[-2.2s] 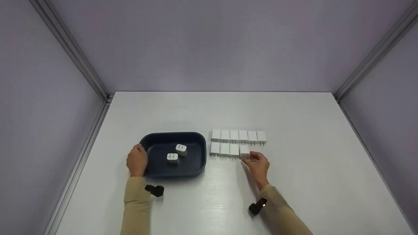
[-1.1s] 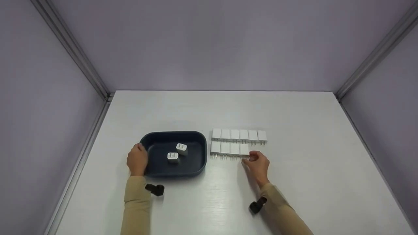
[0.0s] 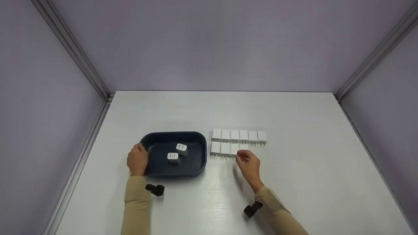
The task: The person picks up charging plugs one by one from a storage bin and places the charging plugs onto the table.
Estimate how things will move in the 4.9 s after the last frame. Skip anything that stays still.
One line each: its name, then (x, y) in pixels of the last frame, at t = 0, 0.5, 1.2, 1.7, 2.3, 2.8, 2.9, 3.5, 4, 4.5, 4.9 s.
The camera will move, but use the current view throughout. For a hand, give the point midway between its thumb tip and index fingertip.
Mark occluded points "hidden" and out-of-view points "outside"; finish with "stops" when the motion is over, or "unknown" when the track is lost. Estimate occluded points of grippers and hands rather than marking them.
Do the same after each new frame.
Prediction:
right hand: (237, 153) (227, 152) (206, 154) (198, 153) (194, 152) (188, 150) (188, 149) (185, 147) (185, 142) (184, 145) (184, 147)

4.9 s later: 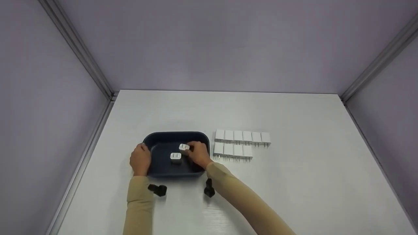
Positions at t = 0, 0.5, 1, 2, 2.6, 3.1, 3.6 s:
white charging plug: (184, 148) (186, 149) (186, 151) (190, 152) (194, 154) (200, 151) (208, 149)
right hand: (187, 147) (188, 149) (189, 151) (192, 153) (196, 155) (203, 152) (210, 150)

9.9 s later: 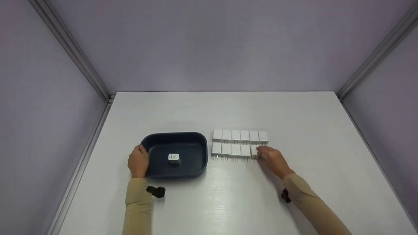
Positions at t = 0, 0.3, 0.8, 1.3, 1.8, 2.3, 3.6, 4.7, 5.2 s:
right hand: (258, 154) (257, 153) (258, 154) (254, 154) (247, 155) (241, 157) (217, 165) (202, 160) (196, 158)

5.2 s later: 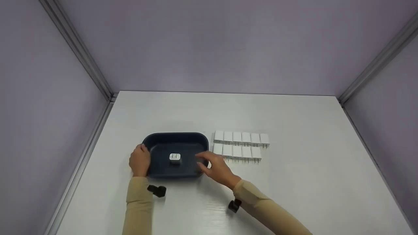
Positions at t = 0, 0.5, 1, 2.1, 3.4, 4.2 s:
right hand: (197, 158) (191, 158) (187, 156) (182, 156) stops

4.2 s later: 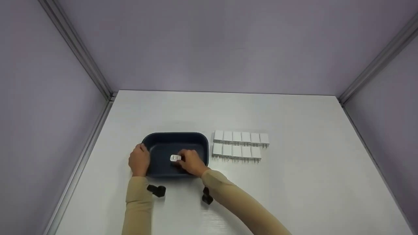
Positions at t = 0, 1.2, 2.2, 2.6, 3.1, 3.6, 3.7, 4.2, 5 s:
white charging plug: (176, 159) (176, 162) (180, 165) (185, 164) (188, 166) (192, 164) (193, 164) (198, 162) (211, 158)
right hand: (179, 157) (179, 161) (183, 164) (188, 164) (190, 166) (195, 165) (196, 165) (202, 163) (215, 159)

